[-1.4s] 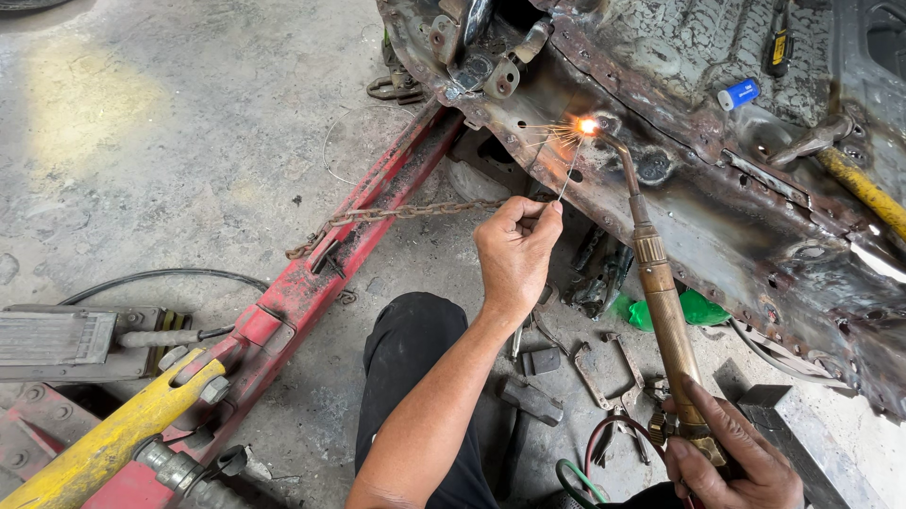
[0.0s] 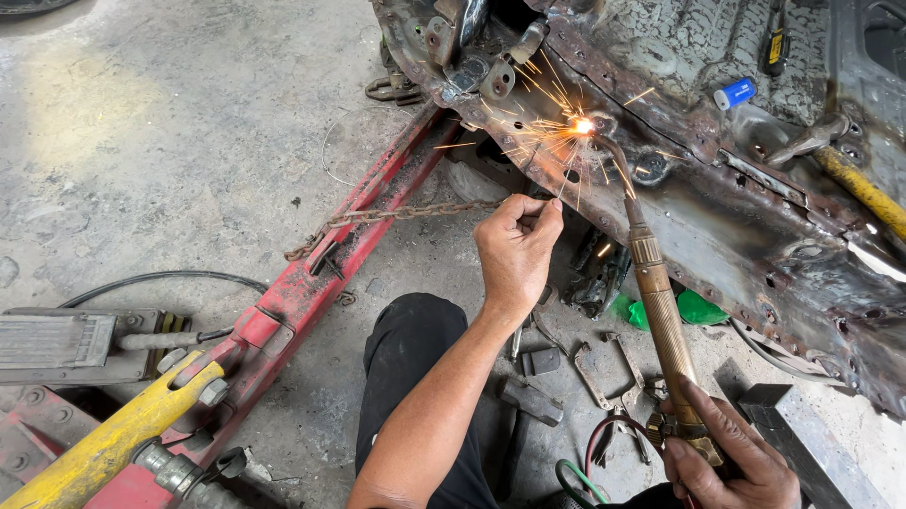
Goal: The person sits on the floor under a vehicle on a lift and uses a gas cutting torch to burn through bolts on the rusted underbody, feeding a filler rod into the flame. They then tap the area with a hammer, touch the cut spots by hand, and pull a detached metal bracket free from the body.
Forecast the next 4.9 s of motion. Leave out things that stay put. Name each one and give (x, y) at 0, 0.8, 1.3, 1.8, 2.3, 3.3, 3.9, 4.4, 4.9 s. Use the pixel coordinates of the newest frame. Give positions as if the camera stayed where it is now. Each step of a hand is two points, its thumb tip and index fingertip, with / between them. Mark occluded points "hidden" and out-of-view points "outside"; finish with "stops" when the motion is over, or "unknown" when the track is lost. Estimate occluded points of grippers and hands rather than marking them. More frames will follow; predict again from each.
brass gas torch: (660, 301) (663, 304) (659, 304) (564, 292) (460, 271) (451, 254) stops
thin metal filler rod: (569, 168) (571, 166) (570, 168) (561, 214) (489, 220) (455, 206) stops
hammer with yellow and black handle: (859, 185) (859, 185) (859, 185) (859, 185) (867, 190) (649, 197) (642, 180) (619, 181) (648, 171)
left hand: (558, 203)/(557, 217) (559, 202)/(557, 219) (558, 204)/(558, 219) (522, 296)/(549, 280) (458, 269)/(488, 277) (446, 241)/(472, 253) (452, 241)/(476, 251) (450, 233)/(479, 247) (444, 234)/(472, 244)
right hand: (674, 442)/(691, 388) (680, 450)/(697, 394) (676, 446)/(694, 395) (613, 469)/(632, 393) (875, 231)/(889, 185) (674, 204)/(626, 170) (671, 197)/(616, 160) (632, 191)/(584, 145) (658, 179)/(612, 139)

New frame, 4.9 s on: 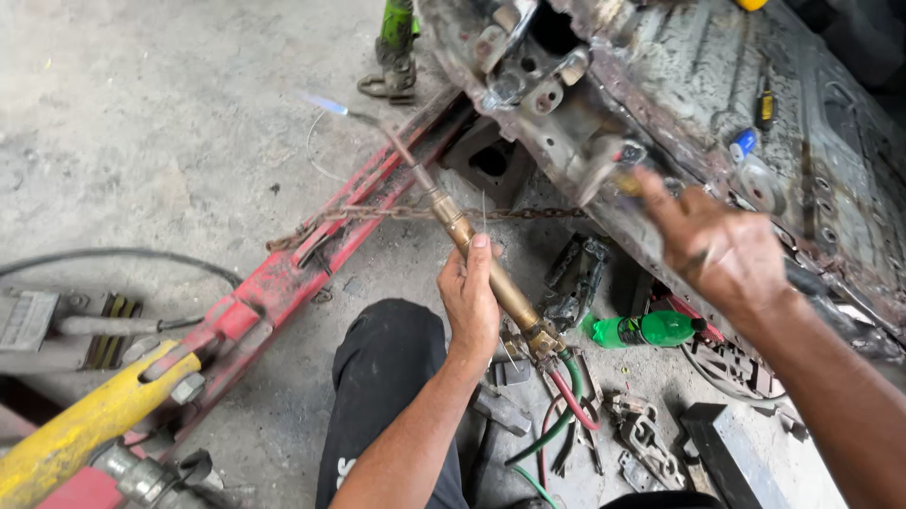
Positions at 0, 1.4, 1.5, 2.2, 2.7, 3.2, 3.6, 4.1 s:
brass gas torch: (477, 254) (504, 279) (520, 290) (596, 399) (634, 393) (621, 392) (609, 386) (610, 387)
thin metal filler rod: (484, 213) (500, 233) (513, 241) hidden hidden hidden hidden hidden
hammer with yellow and black handle: (658, 201) (837, 223) (818, 228) stops
left hand: (475, 240)/(494, 252) (506, 270)/(513, 283) (519, 286)/(525, 295) (564, 376)/(561, 390) (579, 439)/(564, 451) (575, 450)/(575, 447) (579, 424)/(576, 425) (586, 398)/(572, 361)
right hand: (677, 210)/(639, 168) (878, 224)/(898, 200) (844, 273)/(858, 243) (581, 478)/(597, 441) (608, 455)/(607, 432) (594, 467)/(601, 440) (600, 419)/(590, 409) (568, 355)/(553, 355)

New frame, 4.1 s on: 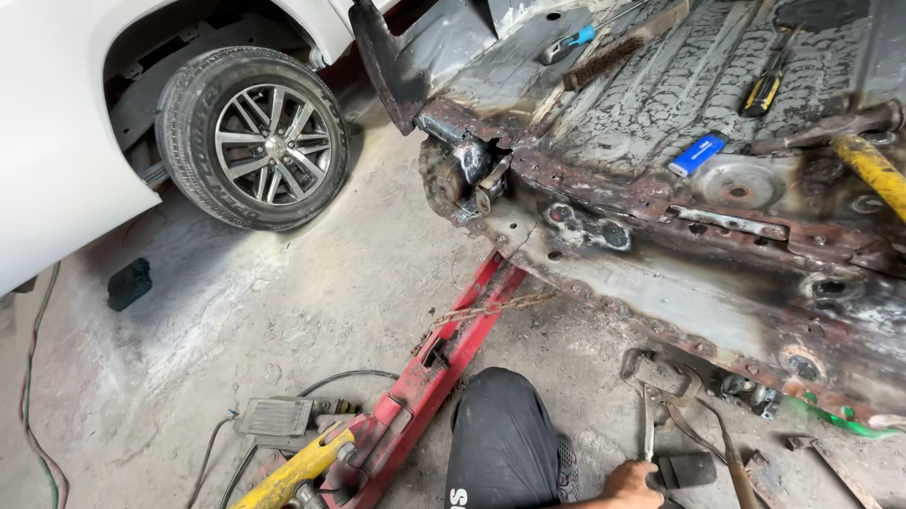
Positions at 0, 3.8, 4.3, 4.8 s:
left hand: (692, 490)/(678, 441) (575, 357)/(590, 354) (578, 360)/(592, 357) (571, 372)/(584, 366)

